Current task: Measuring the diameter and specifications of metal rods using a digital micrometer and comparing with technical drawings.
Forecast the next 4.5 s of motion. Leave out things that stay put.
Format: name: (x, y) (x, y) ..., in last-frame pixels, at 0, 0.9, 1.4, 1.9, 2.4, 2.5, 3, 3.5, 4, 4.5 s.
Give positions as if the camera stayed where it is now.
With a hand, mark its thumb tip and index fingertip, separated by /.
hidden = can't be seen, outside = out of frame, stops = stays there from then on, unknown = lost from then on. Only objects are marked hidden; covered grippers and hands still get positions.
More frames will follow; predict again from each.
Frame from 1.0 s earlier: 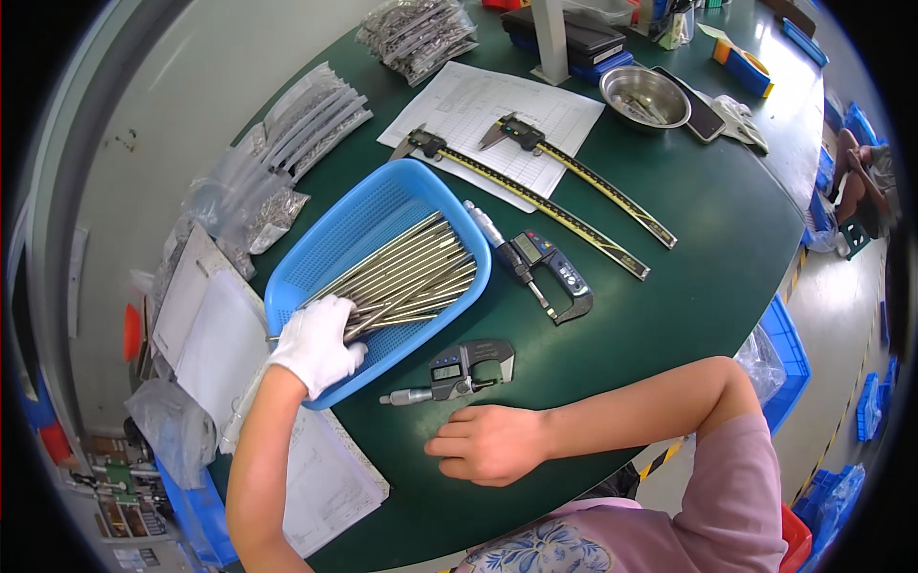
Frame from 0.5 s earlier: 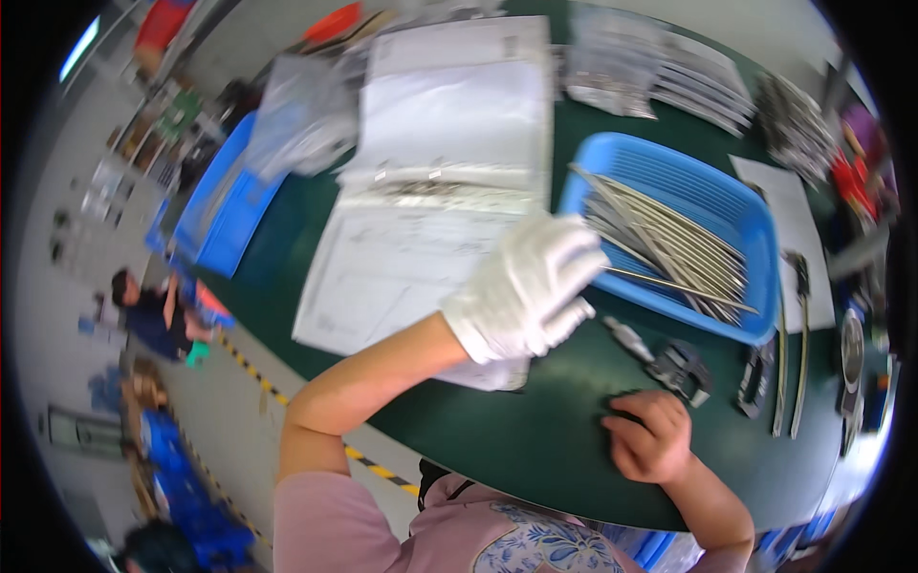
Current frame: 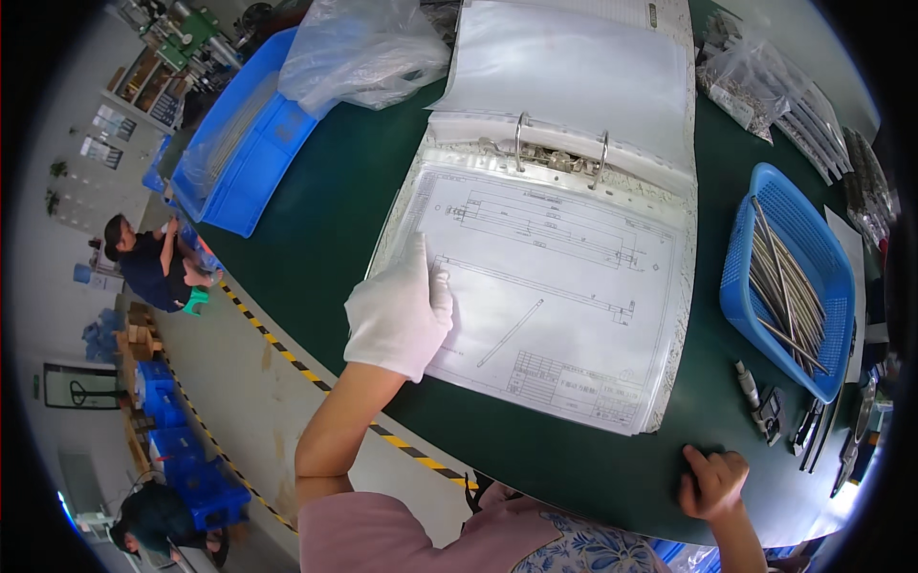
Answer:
left hand: (449, 276)/(434, 237) (538, 351)/(553, 285) (548, 343)/(548, 272) (543, 342)/(547, 270) (542, 344)/(546, 271) (542, 343)/(545, 270) (538, 337)/(535, 263) (528, 315)/(509, 248) (537, 337)/(536, 266) (540, 335)/(538, 269)
right hand: (689, 476)/(692, 452) (689, 501)/(695, 480) (689, 501)/(695, 481) (691, 500)/(697, 478) (690, 504)/(696, 482) (690, 503)/(696, 482) (690, 503)/(696, 483) stops

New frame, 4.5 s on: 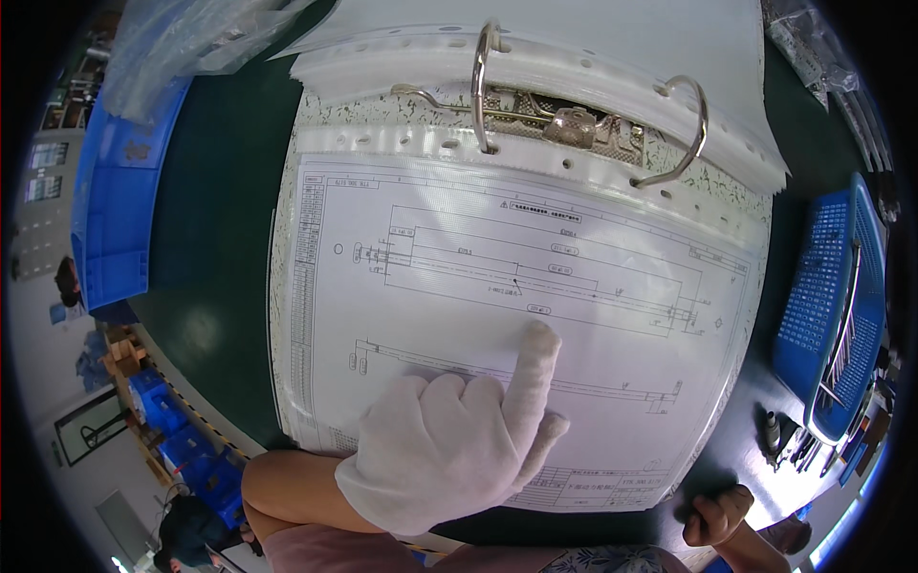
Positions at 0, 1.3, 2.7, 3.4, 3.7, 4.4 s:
left hand: (537, 414)/(535, 328) (532, 414)/(532, 327) (539, 410)/(500, 309) (539, 403)/(483, 296) (535, 406)/(492, 299) (535, 544)/(544, 519)

